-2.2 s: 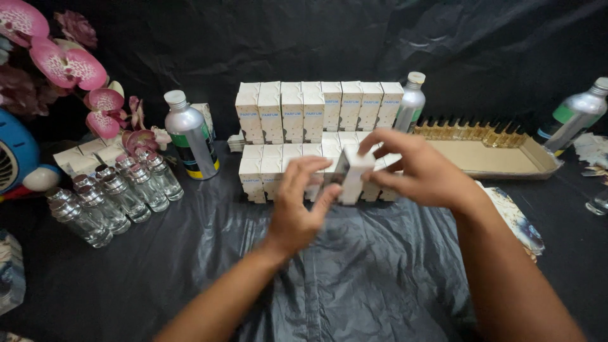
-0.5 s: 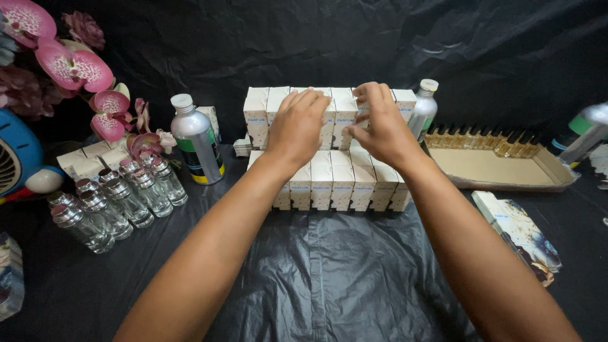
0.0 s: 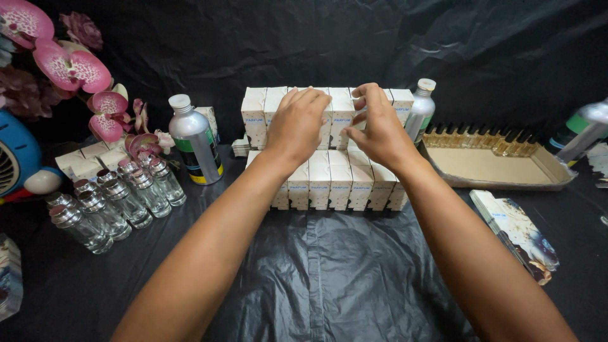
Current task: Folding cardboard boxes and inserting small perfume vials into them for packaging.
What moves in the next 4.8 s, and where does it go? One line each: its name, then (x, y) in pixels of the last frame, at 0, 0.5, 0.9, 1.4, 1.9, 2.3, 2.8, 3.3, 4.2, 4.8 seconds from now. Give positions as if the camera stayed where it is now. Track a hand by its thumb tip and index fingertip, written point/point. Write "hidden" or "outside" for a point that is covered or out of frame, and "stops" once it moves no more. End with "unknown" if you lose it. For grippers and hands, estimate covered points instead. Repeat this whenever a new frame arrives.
printed folding perfume carton: (514, 231) (514, 231) (514, 231) (514, 231) (508, 229) (507, 224) (509, 198) (407, 179) (364, 177) (345, 162)
left hand: (322, 118)/(329, 100) (328, 114)/(335, 101) (380, 108)/(380, 110) (503, 188)/(502, 183) (492, 232)/(489, 229) (491, 229)/(485, 229) (548, 179)/(483, 171) (431, 182)/(407, 136) (382, 165)/(379, 161) (356, 138)/(361, 142)
right hand: (348, 129)/(354, 93) (357, 130)/(360, 93) (391, 114)/(391, 107) (514, 185)/(515, 176) (505, 233)/(527, 229) (504, 235)/(527, 227) (507, 207)/(514, 185) (414, 196)/(412, 141) (382, 154)/(387, 155) (368, 192)/(371, 194)

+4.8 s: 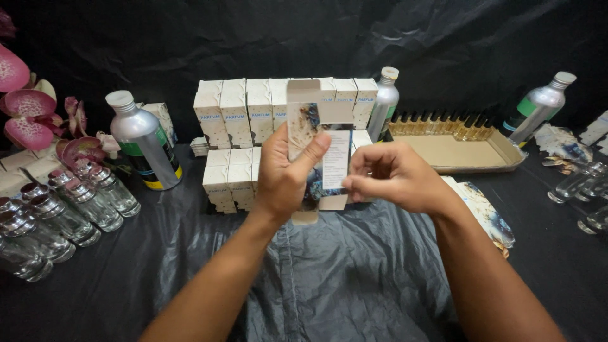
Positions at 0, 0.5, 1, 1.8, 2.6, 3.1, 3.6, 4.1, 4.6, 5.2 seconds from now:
printed folding perfume carton: (318, 155) (333, 165) (319, 160) (319, 161) (323, 158) (357, 194) (348, 161) (329, 155) (340, 165) (337, 166)
left hand: (329, 129)/(333, 132) (346, 152)/(343, 149) (328, 135)/(334, 134) (327, 136)/(332, 138) (330, 141)/(332, 129) (362, 195)/(353, 169) (354, 166)/(347, 142) (331, 131)/(332, 149) (348, 143)/(344, 160) (338, 147)/(337, 162)
right hand: (343, 184)/(347, 186) (357, 149)/(358, 152) (347, 195)/(350, 195) (345, 196)/(347, 195) (341, 188)/(350, 184) (361, 184)/(356, 159) (363, 142)/(369, 149) (340, 180)/(344, 182) (359, 148)/(361, 152) (353, 167)/(350, 165)

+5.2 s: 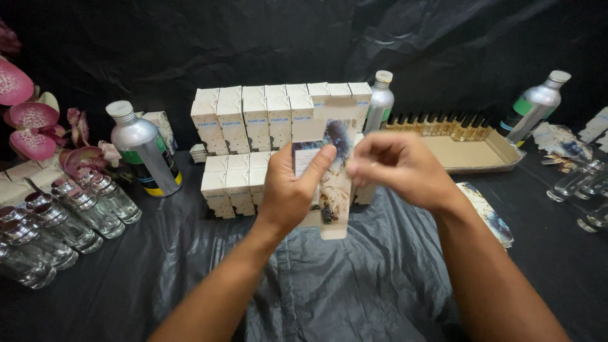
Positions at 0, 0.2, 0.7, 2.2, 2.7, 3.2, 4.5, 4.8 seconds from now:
printed folding perfume carton: (327, 169) (332, 173) (325, 170) (338, 173) (350, 191) (356, 199) stops
left hand: (330, 150)/(329, 165) (339, 149)/(335, 164) (334, 141)/(333, 159) (360, 191)/(335, 155) (374, 216)/(350, 171) (378, 227)/(359, 177) stops
right hand: (346, 170)/(343, 167) (353, 154)/(352, 155) (344, 199)/(346, 194) (349, 173)/(346, 160) (383, 116)/(364, 124) (356, 148)/(356, 139) (362, 152)/(357, 140) (368, 152)/(359, 138)

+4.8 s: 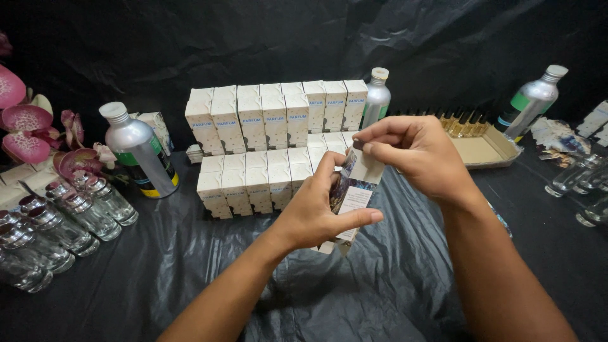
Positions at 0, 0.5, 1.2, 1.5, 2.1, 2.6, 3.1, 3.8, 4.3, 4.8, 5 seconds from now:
printed folding perfume carton: (353, 198) (355, 198) (354, 198) (353, 198) (353, 197) (354, 198) (354, 198) (352, 195) (362, 191) (353, 179) (353, 182)
left hand: (376, 220)/(354, 176) (376, 223)/(356, 176) (373, 223)/(355, 176) (373, 222)/(355, 176) (374, 223)/(356, 176) (374, 222)/(356, 175) (376, 225)/(357, 176) (373, 219)/(353, 173) (366, 204)/(357, 148) (355, 185)/(342, 132) (356, 185)/(351, 132)
right hand: (365, 149)/(356, 136) (362, 151)/(355, 138) (363, 151)/(357, 139) (372, 154)/(357, 138) (371, 153)/(358, 139) (362, 148)/(356, 136) (365, 153)/(355, 140) (360, 166)/(352, 136) (371, 135)/(368, 112) (374, 157)/(362, 137) (376, 157)/(361, 151)

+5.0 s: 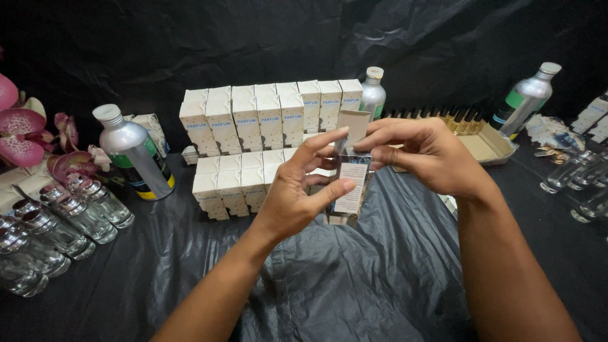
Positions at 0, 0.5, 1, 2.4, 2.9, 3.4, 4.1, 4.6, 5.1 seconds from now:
printed folding perfume carton: (350, 181) (350, 190) (345, 191) (352, 166) (394, 176) (427, 183) (427, 174) (426, 177) (431, 181)
small black-capped perfume vial: hidden hidden hidden hidden hidden hidden (471, 126) (447, 130) (460, 125)
left hand: (352, 185)/(347, 132) (353, 188)/(356, 164) (350, 184)/(334, 159) (328, 175)/(308, 133) (395, 202)/(387, 178) (436, 202)/(423, 175) (431, 184)/(420, 157) (429, 188)/(421, 161) (437, 196)/(425, 172)
right hand: (372, 156)/(357, 150) (372, 127)/(356, 126) (359, 152)/(355, 149) (366, 179)/(374, 126) (390, 183)/(396, 106) (460, 202)/(461, 150) (473, 131)/(465, 115) (458, 127)/(451, 115) (459, 113)/(457, 107)

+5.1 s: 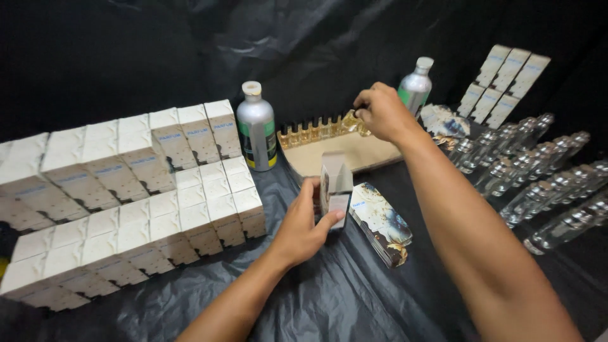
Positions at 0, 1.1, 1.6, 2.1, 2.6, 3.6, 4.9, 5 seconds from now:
printed folding perfume carton: (335, 195) (206, 271) (206, 276) (207, 275) (208, 276) (200, 278) stops
small black-capped perfume vial: (363, 124) (172, 261) (189, 265) hidden hidden hidden hidden hidden
left hand: (343, 211)/(329, 185) (220, 286)/(199, 254) (219, 290)/(196, 259) (222, 287)/(197, 254) (220, 286)/(197, 255) (221, 287)/(193, 241) (212, 282)/(207, 251) (211, 284)/(208, 250)
right hand: (359, 113)/(356, 106) (184, 239)/(176, 225) (197, 255)/(186, 245) (201, 268)/(192, 243) (206, 263)/(194, 242) (189, 226)/(204, 220) (199, 212)/(195, 207) (181, 207)/(179, 215)

